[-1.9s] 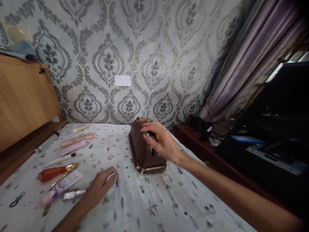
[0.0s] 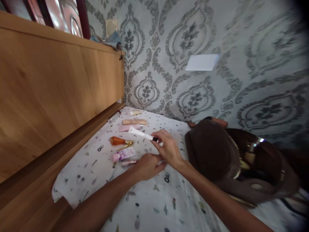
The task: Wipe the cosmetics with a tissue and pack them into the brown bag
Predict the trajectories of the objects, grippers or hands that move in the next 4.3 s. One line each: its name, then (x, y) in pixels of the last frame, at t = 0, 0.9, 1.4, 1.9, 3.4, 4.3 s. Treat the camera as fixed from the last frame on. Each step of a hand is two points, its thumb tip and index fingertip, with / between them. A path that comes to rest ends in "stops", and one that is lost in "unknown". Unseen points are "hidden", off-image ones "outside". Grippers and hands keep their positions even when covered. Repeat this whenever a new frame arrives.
white tube with black cap: (143, 135) (176, 161) (171, 166) (171, 165) (174, 164) (170, 169)
white tissue: hidden (172, 179) (167, 173) (167, 175) (171, 174) (169, 180)
left hand: (166, 163)/(167, 164) (178, 164)/(177, 159) (176, 160)/(173, 161) (171, 154)/(170, 165) (176, 160)/(176, 156) (176, 159)/(174, 162)
right hand: (152, 140)/(150, 138) (178, 175)/(175, 173) (172, 183)/(175, 183) (173, 184)/(174, 181) (180, 179)/(174, 172) (179, 190)/(173, 182)

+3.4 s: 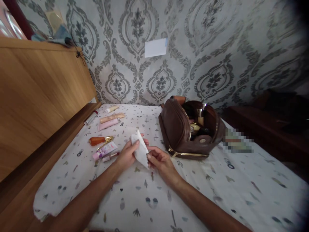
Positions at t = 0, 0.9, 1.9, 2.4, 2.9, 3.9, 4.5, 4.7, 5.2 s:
white tube with black cap: (143, 144) (142, 149) (139, 145) (143, 146) (152, 143) (167, 141) (211, 105) (203, 109) (210, 102)
white tissue: (140, 153) (140, 158) (143, 163) (145, 162) (144, 163) (144, 166) stops
left hand: (141, 140)/(144, 137) (142, 139)/(144, 143) (146, 143)/(146, 144) (148, 146)/(149, 146) (152, 153)/(153, 153) (152, 157)/(149, 158) (152, 158)/(151, 159) stops
right hand: (147, 154)/(145, 151) (152, 163)/(146, 159) (150, 165)/(142, 155) (148, 162)/(143, 156) (151, 151)/(148, 147) (160, 150)/(158, 150) (220, 113)/(228, 114) (215, 113)/(219, 114) (225, 93)/(227, 95)

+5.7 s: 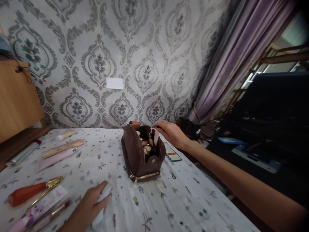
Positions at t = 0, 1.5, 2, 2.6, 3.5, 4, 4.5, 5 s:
white tube with black cap: (156, 136) (153, 140) stops
white tissue: (102, 206) (101, 208) (97, 213) (98, 212) (100, 209) (97, 211) (99, 185) (94, 189)
left hand: (111, 192)/(110, 196) (111, 195)/(110, 195) (109, 197)/(106, 200) (109, 196)/(104, 200) (108, 198)/(104, 201) (108, 199)/(107, 196) (100, 190)/(102, 183) unknown
right hand: (157, 128)/(153, 128) (155, 136)/(150, 131) (155, 135)/(150, 132) (155, 136)/(152, 136) (154, 137)/(151, 137) (154, 137)/(151, 135) (90, 177)/(85, 180) (48, 188)/(49, 186)

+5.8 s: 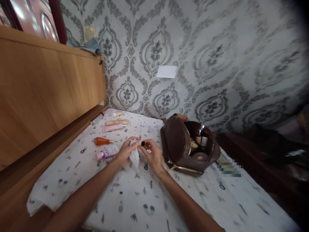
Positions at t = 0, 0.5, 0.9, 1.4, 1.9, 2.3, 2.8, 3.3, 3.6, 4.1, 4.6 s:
white tissue: (135, 158) (136, 155) (138, 157) (140, 159) (140, 159) (141, 161) (143, 160) (143, 162) (142, 163) stops
slim gold cosmetic tool: (139, 143) (144, 146) (148, 146) (152, 145) (190, 131) (219, 125) (211, 128) (204, 138) stops
left hand: (139, 142)/(139, 140) (138, 138)/(140, 143) (141, 140)/(138, 147) (146, 145)/(143, 148) (146, 145)/(144, 145) (148, 146)/(145, 148) (148, 146)/(146, 151) (148, 146)/(146, 152) (149, 148)/(146, 153) (148, 150)/(146, 155) (150, 150)/(146, 156)
right hand: (141, 146)/(142, 143) (144, 149)/(145, 146) (149, 147)/(150, 146) (153, 145)/(153, 139) (191, 132)/(194, 129) (217, 125)/(221, 123) (210, 127)/(211, 124) (208, 138)/(211, 137) (203, 141)/(205, 138) (206, 138)/(207, 138) (204, 138)/(203, 139)

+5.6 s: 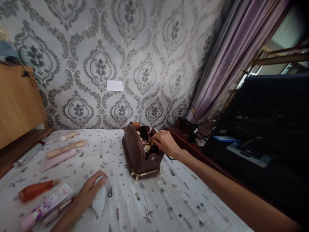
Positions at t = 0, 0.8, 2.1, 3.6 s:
right hand: (152, 139)/(152, 141) (154, 141)/(150, 141) (152, 137)/(144, 133) (153, 141)/(150, 142)

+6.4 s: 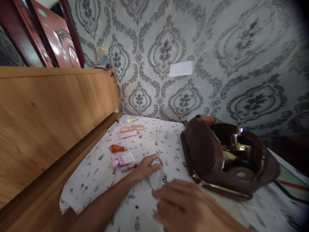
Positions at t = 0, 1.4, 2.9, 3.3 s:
white tissue: (156, 175) (157, 159) hidden hidden
orange cosmetic tube: (117, 148) (117, 148) (116, 148) (133, 137)
left hand: (163, 166)/(162, 165) (157, 149)/(155, 154) (154, 162)/(156, 157) (155, 158)/(152, 152)
right hand: (155, 197)/(151, 204) (161, 156)/(156, 155) (124, 148)/(124, 150) (139, 137)/(141, 140)

